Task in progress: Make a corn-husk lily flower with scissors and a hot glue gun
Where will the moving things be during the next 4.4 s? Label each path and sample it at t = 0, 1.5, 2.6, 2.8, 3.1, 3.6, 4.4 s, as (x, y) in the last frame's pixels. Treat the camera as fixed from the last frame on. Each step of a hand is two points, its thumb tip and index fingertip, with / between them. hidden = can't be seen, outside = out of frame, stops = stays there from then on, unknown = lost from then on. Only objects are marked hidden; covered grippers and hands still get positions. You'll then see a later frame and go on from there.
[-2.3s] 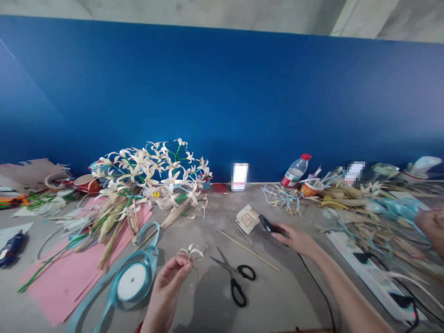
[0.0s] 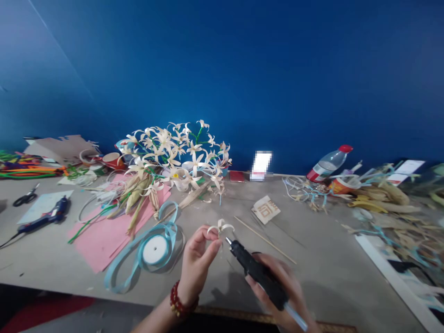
black hot glue gun: (257, 272) (253, 268) (252, 265) (263, 250) (278, 232) stops
small corn-husk lily flower: (220, 228) (223, 230) (221, 230) (202, 226) (193, 226) (183, 226) (195, 233)
left hand: (219, 240)/(216, 243) (221, 241)/(219, 248) (219, 243)/(216, 249) (201, 239)/(198, 240) (192, 239)/(189, 240) (183, 239)/(181, 241) (193, 242)/(193, 246)
right hand: (249, 275)/(248, 261) (248, 269)/(248, 263) (254, 271)/(250, 261) (272, 261)/(265, 246) (285, 241)/(281, 231) (236, 205)/(234, 207) (213, 202)/(212, 203)

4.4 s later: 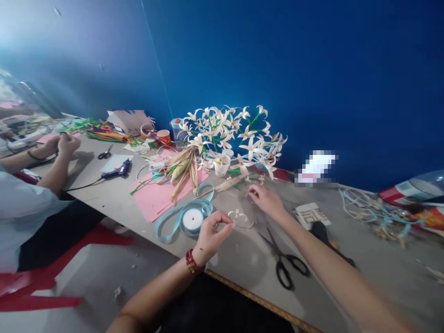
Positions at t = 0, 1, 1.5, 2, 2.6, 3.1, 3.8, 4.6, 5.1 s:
small corn-husk lily flower: (236, 216) (272, 215) (290, 228) (289, 228) (292, 229) (290, 231) (296, 248) (296, 248) (291, 241)
curled corn-husk petal: (247, 195) (294, 223) (309, 231) (300, 228) (298, 228) (300, 235) (310, 255) (311, 255) (305, 245)
left hand: (233, 223)/(232, 227) (273, 225)/(268, 228) (289, 238)/(283, 243) (290, 237)/(283, 241) (290, 238)/(282, 242) (290, 242)/(286, 241) (293, 248)/(296, 253) (291, 249)/(296, 256) (285, 245)/(286, 250)
right hand: (251, 194)/(249, 195) (310, 229)/(304, 228) (319, 243)/(316, 243) (311, 234)/(306, 233) (308, 235)/(301, 220) (305, 245)/(305, 240) (306, 252)/(302, 247) (306, 253)/(301, 248) (300, 251)/(297, 245)

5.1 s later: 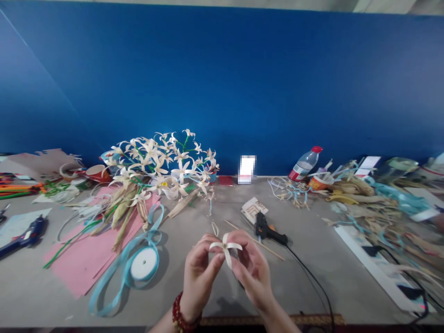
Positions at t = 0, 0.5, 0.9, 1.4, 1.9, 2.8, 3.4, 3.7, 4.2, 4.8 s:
black hot glue gun: (268, 229) (268, 229) (268, 229) (268, 229) (268, 229) (270, 226) (295, 204) (286, 238) (253, 262) (248, 262)
small corn-husk lily flower: (225, 247) (217, 234) (217, 244) (187, 235) (197, 236) (199, 238) (204, 237) (215, 230) (216, 231) (217, 233)
left hand: (223, 253)/(224, 258) (220, 245)/(215, 249) (218, 250)/(217, 255) (191, 244)/(189, 247) (199, 245)/(197, 247) (203, 248)/(200, 250) (207, 246)/(205, 247) (217, 239)/(213, 244) (219, 241)/(214, 246) (219, 243)/(214, 248)
right hand: (231, 255)/(228, 249) (245, 243)/(244, 240) (245, 249)/(242, 243) (260, 249)/(255, 238) (276, 244)/(273, 232) (279, 236)/(274, 228) (295, 209)/(283, 212) (276, 250)/(272, 258) (247, 273)/(245, 261) (245, 271)/(242, 259)

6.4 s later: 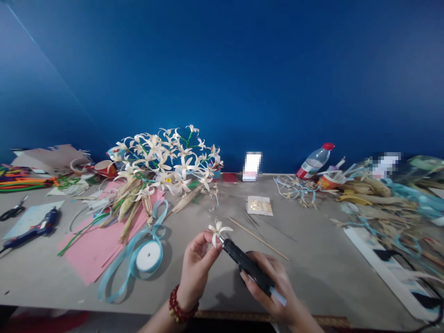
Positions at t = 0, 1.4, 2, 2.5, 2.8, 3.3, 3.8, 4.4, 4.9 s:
black hot glue gun: (248, 265) (280, 228) stops
small corn-husk lily flower: (218, 231) (176, 231) (198, 228) (214, 232) (211, 232) (217, 236) (221, 237) (220, 240) (220, 241)
curled corn-husk petal: hidden (213, 208) (230, 222) (228, 241) (225, 249) (228, 258) (229, 247) (224, 244) (224, 245)
left hand: (221, 242)/(216, 247) (180, 240)/(178, 245) (199, 239)/(198, 243) (218, 242)/(216, 246) (217, 243)/(215, 246) (224, 250)/(221, 253) (224, 250)/(220, 254) (225, 251)/(220, 256) (225, 254)/(220, 257)
right hand: (248, 272)/(244, 260) (213, 208)/(213, 207) (233, 230)/(236, 229) (229, 243)/(233, 245) (231, 249)/(232, 238) (235, 262)/(225, 261) (239, 245)/(233, 246) (234, 240)/(227, 241) (232, 239)/(227, 242)

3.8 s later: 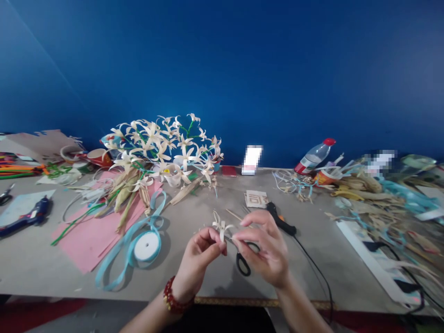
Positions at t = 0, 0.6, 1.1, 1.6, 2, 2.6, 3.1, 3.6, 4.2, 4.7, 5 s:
small corn-husk lily flower: (222, 228) (221, 232) (221, 233) (220, 233) (220, 233) (223, 235) (225, 248) (227, 250) (214, 228) (217, 223) (221, 224)
left hand: (225, 241)/(220, 245) (226, 243)/(220, 247) (227, 246)/(221, 248) (226, 246)/(220, 248) (226, 247)/(220, 249) (228, 252)/(221, 254) (223, 253)/(224, 255) (225, 250)/(230, 254) (218, 238)/(216, 241) (219, 234)/(217, 233) (223, 236)/(221, 236)
right hand: (240, 237)/(235, 238) (236, 232)/(229, 233) (234, 231)/(229, 234) (232, 232)/(228, 234) (233, 232)/(229, 234) (235, 236)/(232, 236) (238, 249)/(238, 228) (231, 254)/(232, 247) (236, 240)/(234, 236) (228, 238)/(224, 228) (219, 246)/(219, 241)

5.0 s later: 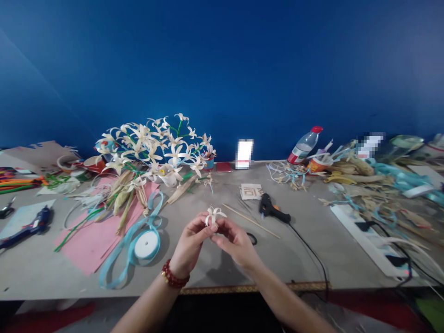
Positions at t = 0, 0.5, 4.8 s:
small corn-husk lily flower: (214, 216) (215, 215) (228, 207)
left hand: (216, 226)/(214, 226) (218, 225)/(218, 224) (239, 268)/(244, 272)
right hand: (212, 236)/(213, 232) (221, 224)/(220, 222) (226, 212)/(230, 213)

